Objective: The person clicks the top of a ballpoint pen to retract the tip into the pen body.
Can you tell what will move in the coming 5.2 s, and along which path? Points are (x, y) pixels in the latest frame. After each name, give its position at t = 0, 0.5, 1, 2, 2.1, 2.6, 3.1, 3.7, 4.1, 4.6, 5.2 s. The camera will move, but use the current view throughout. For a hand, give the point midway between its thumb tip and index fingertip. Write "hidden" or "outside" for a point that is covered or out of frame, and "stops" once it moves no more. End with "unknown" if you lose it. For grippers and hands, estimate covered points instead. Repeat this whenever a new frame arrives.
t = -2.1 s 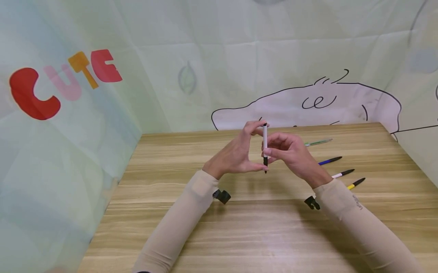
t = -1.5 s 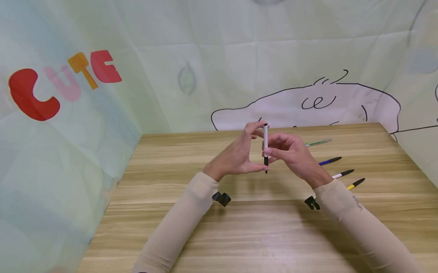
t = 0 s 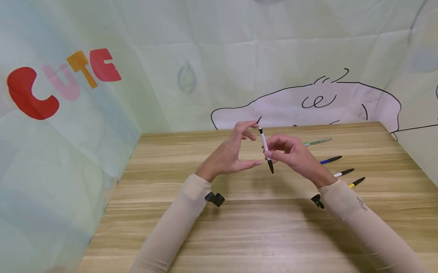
white pen with black grip: (266, 150) (276, 152) (295, 151) (307, 147) (310, 148) (318, 148) (323, 149) (322, 150) stops
left hand: (250, 143) (233, 147) (219, 152) (203, 168) (202, 168) (201, 170) (200, 173) stops
right hand: (256, 151) (264, 153) (280, 151) (295, 148) (297, 147) (304, 148) (308, 150) (311, 152) (309, 153) (306, 153) (307, 162)

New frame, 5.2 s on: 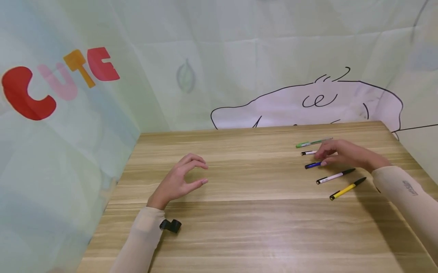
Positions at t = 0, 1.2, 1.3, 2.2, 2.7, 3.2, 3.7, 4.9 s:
blue pen with black grip: (317, 164) (321, 162) (322, 161) (310, 151) (297, 151) (284, 148) (274, 148) (262, 147)
left hand: (199, 175) (202, 174) (202, 174) (213, 165) (226, 156) (237, 151) (245, 148) (254, 145)
right hand: (307, 162) (310, 163) (310, 162) (299, 153) (285, 150) (274, 148) (263, 149) (252, 147)

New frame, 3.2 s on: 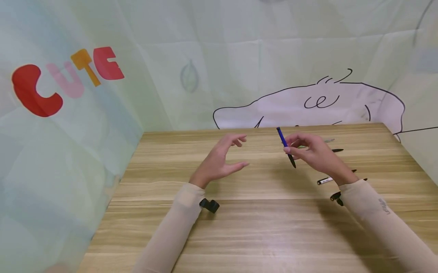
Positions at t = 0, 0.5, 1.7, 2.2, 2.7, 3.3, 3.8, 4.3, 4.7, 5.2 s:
blue pen with black grip: (286, 147) (276, 147) (264, 146) (265, 146) (265, 146) (267, 146) (273, 148) (283, 149) (295, 149) (312, 151)
left hand: (239, 150) (246, 147) (256, 145) (258, 145) (260, 144) (253, 141) (237, 145) (226, 151) (217, 155) (210, 159)
right hand: (275, 148) (265, 148) (254, 146) (255, 147) (255, 146) (256, 147) (262, 149) (272, 152) (285, 152) (300, 151)

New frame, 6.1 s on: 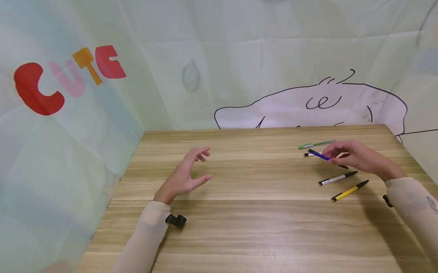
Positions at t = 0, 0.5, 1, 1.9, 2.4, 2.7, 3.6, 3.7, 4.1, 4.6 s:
white pen with black grip: (338, 178) (338, 178) (338, 178) (338, 178) (338, 178) (338, 178) (335, 176) (335, 176) (333, 175) (337, 167)
right hand: (315, 158) (318, 162) (318, 166) (318, 165) (319, 170) (320, 175) (322, 180) (322, 179) (321, 178) (324, 170)

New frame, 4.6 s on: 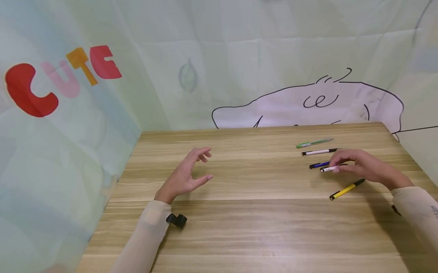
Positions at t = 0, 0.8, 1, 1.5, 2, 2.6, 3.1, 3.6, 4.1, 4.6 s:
white pen with black grip: (335, 168) (323, 153) (317, 152) (308, 144) (292, 142) (278, 141) (273, 142) (272, 141) (270, 143) (268, 142)
left hand: (204, 163) (214, 158) (218, 156) (230, 152) (245, 147) (259, 140) stops
right hand: (322, 169) (314, 155) (308, 154) (298, 149) (282, 146) (267, 144) (262, 144) (260, 144) (258, 144) (256, 142)

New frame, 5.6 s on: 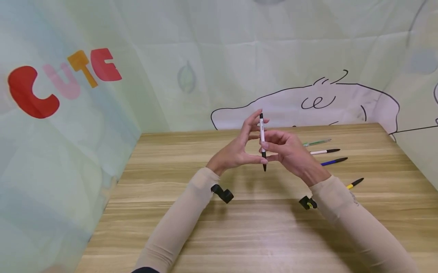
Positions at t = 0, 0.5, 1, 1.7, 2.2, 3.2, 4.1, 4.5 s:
white pen with black grip: (263, 142) (267, 146) (279, 147) (293, 150) (304, 155) (323, 163) (334, 173) (335, 176)
left hand: (256, 136) (246, 135) (228, 141) (213, 151) (204, 157) (195, 161) (190, 165) (191, 165)
right hand: (252, 142) (255, 145) (266, 147) (282, 150) (292, 154) (311, 163) (324, 174) (326, 177)

